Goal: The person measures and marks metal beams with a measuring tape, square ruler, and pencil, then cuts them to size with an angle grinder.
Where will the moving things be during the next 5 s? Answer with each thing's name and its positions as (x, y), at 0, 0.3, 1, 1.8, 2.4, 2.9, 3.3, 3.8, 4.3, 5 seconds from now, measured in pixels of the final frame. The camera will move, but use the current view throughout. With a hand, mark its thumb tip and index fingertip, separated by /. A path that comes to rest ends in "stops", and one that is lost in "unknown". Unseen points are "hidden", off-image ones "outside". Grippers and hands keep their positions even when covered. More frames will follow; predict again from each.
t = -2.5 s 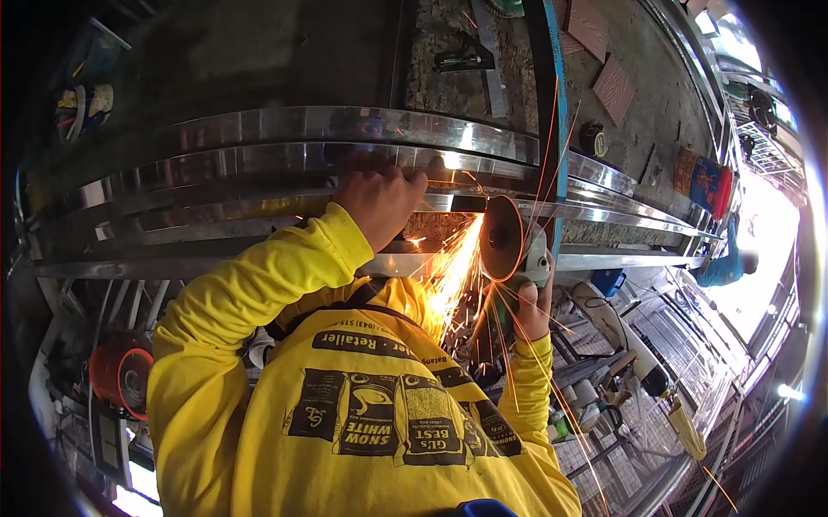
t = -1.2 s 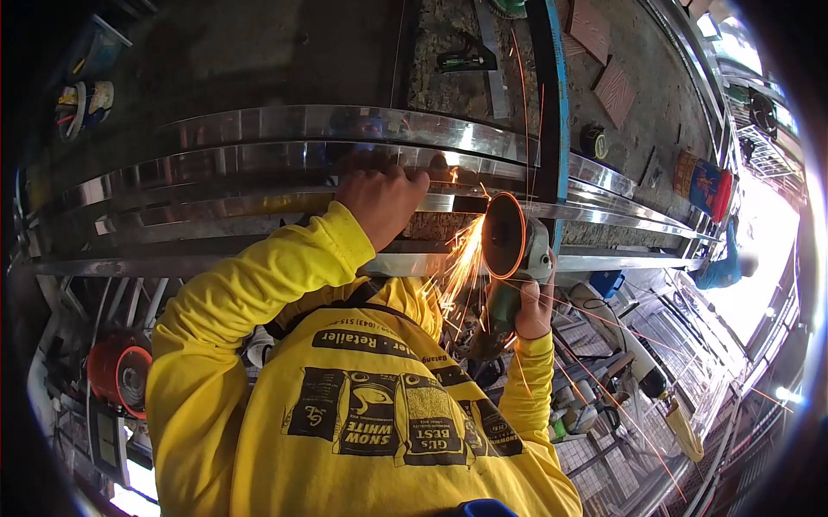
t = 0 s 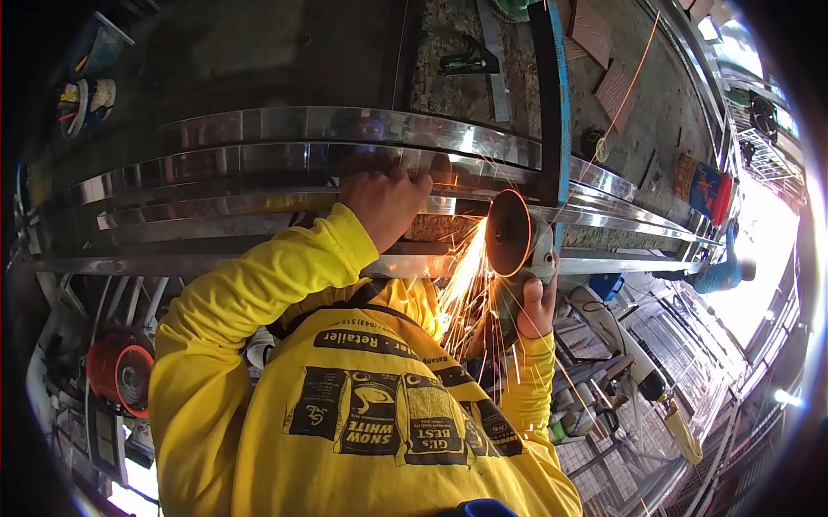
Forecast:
green angle grinder: (521, 262) (522, 262) (521, 262) (521, 261) (516, 264) (521, 291) (513, 336) (436, 391) (408, 355) (419, 334)
short stainless steel tube: (281, 203) (281, 203) (280, 202) (281, 202) (282, 199) (288, 221) (306, 275) (365, 234) (423, 269) (355, 207)
left hand: (406, 192)/(407, 183) (405, 193)/(407, 183) (403, 196)/(409, 181) (406, 193)/(407, 184) (405, 189)/(410, 176) (397, 210)/(408, 199) (413, 279)/(410, 257) (419, 295)/(419, 263) (412, 286)/(417, 248) (410, 284)/(414, 247)
right hand: (534, 284)/(544, 241) (537, 283)/(541, 241) (537, 283)/(544, 242) (538, 279)/(545, 238) (535, 279)/(537, 240) (542, 315)/(543, 265) (531, 360)/(528, 312) (439, 410)/(454, 376) (412, 360)/(427, 343) (427, 340)/(438, 321)

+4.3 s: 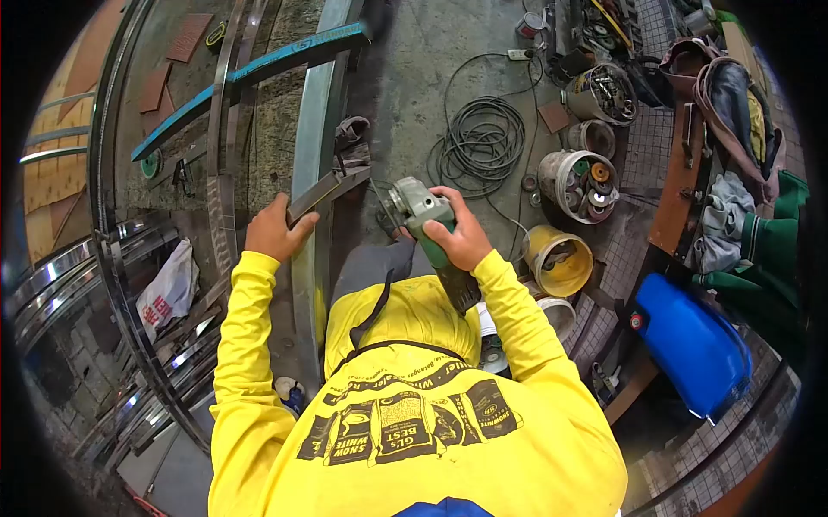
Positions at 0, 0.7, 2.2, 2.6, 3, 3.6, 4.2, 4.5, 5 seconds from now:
green angle grinder: (427, 226) (378, 211) (379, 211) (419, 217) (486, 194) (369, 165) (350, 94) (387, 32) (384, 63)
short stainless steel tube: (308, 200) (227, 276) (224, 270) (311, 198) (259, 225) (131, 436) (266, 283) (306, 255) (290, 268)
left hand: (317, 215)/(286, 208) (315, 217)/(288, 209) (316, 216)/(293, 210) (306, 219)/(285, 211) (269, 247)/(251, 248) (78, 455)/(78, 439) (187, 361)/(197, 341) (201, 313)/(228, 301) (198, 319)/(225, 316)
right hand: (423, 227)/(434, 188) (382, 204)/(393, 173) (386, 202)/(397, 171) (425, 233)/(439, 177) (516, 229)/(473, 189) (423, 199)/(342, 158) (402, 105)/(334, 108) (438, 50)/(375, 66) (437, 77)/(369, 87)

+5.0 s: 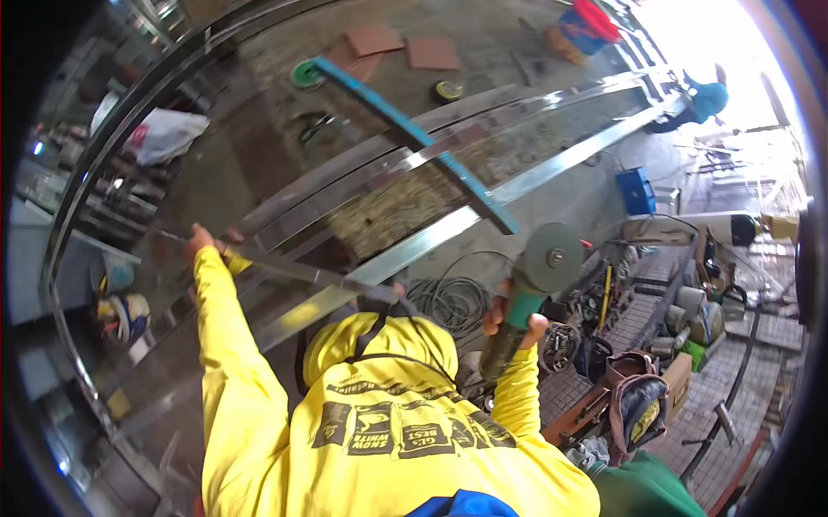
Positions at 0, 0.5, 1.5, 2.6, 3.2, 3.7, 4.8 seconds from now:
green angle grinder: (528, 291) (508, 303) (602, 146) (489, 62) stops
short stainless steel tube: (285, 268) (313, 262) (286, 270) (285, 276) (286, 254) (282, 238) (282, 238)
yellow and black tape measure: (446, 92) (446, 92) (446, 92) (446, 92) (438, 95) (418, 132) (357, 239)
left hand: (192, 214)/(211, 240) (292, 256)/(278, 241) (370, 246)/(373, 231) (383, 247)/(385, 231) (359, 254)/(357, 235) (363, 206)/(365, 196) (176, 234)/(173, 232)
right hand: (537, 319)/(504, 282) (512, 333)/(482, 291) (606, 163)/(587, 159) (486, 53)/(491, 60) (430, 90)/(437, 76) (420, 144)/(395, 116) (347, 244)/(357, 233)

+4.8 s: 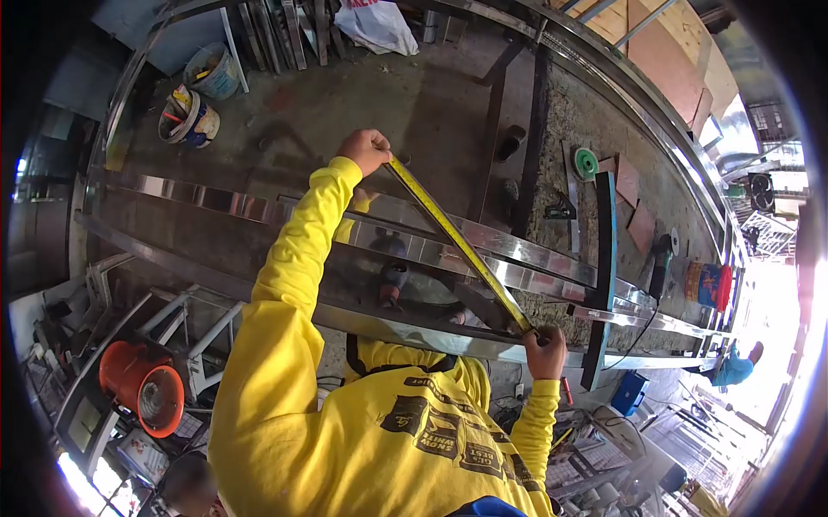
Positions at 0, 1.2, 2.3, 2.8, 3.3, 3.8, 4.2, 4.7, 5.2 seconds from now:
short stainless steel tube: (449, 243) (462, 287) (463, 282) (465, 283) (452, 273) (450, 274) (455, 282) (455, 280) (457, 289)
yellow and black tape measure: (540, 336) (567, 372) (572, 372) (572, 368) (570, 368) (568, 365) (562, 362) (574, 369) (584, 375)
left hand: (387, 156)/(383, 149) (507, 309)/(519, 301) (548, 356)/(553, 353) stops
right hand: (533, 334)/(541, 331) (564, 372)/(571, 369) (570, 381)/(580, 365) (569, 377)/(582, 358) (618, 327)/(624, 320) (572, 226)/(568, 223) (567, 228)/(568, 224) (581, 352)/(583, 346) (568, 368)/(571, 365)

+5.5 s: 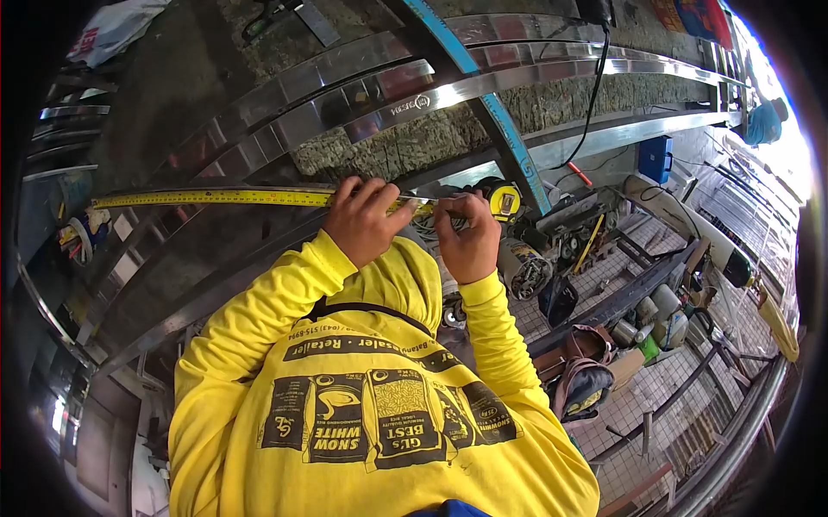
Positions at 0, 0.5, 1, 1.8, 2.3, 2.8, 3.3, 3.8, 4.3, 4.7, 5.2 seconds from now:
short stainless steel tube: (265, 189) (265, 189) (258, 188) (258, 190) (258, 189) (261, 185) (259, 178) (256, 182) (245, 182) (281, 181) (281, 181)
yellow and black tape measure: (498, 199) (496, 199) (495, 199) (495, 199) (494, 198) (482, 194) (471, 188) (476, 221) (286, 248) (281, 101) outside
thin metal marking pencil: (424, 199) (422, 200) (422, 200) (423, 200) (421, 200) (489, 200) hidden hidden hidden hidden hidden
left hand: (398, 216)/(411, 203) (399, 216)/(407, 207) (399, 218)/(407, 206) (398, 214)/(411, 204) (397, 214)/(410, 204) (398, 217)/(413, 205) (399, 217)/(413, 205) (404, 240)/(412, 220) (237, 260)/(241, 250) (219, 46)/(228, 22) (272, 28)/outside
right hand: (441, 210)/(444, 207) (435, 213)/(441, 208) (438, 212)/(440, 207) (434, 212)/(441, 208) (434, 211)/(439, 204) (496, 206)/(493, 195) (451, 204)/(494, 196) (464, 259)/(482, 211) (301, 260)/(284, 248) (250, 126)/(263, 90) outside

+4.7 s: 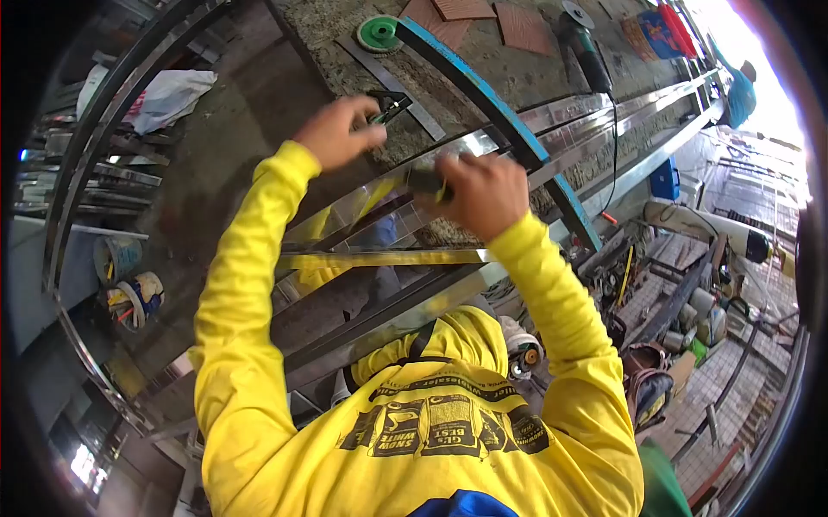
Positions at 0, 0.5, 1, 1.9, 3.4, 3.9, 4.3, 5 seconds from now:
short stainless steel tube: (349, 258) (349, 258) (349, 258) (436, 273) (420, 292) stops
yellow and black tape measure: (430, 184) (427, 90) (447, 92) stops
combination square ruler: (393, 102) (390, 100) (376, 212) (531, 263) (494, 263) stops
thin metal marking pencil: hidden hidden hidden hidden hidden (515, 344) (523, 319) (513, 304)
left hand: (378, 133)/(373, 112) (385, 121)/(382, 85) (356, 232)/(374, 189) (494, 289)/(503, 266) (469, 296)/(502, 298) stops
right hand: (433, 199)/(446, 175) (420, 96)/(449, 85) (530, 307)/(545, 272) (525, 308)/(516, 302) (493, 313)/(483, 323) (516, 344)/(514, 339) (524, 321)/(522, 311) (510, 311)/(518, 303)

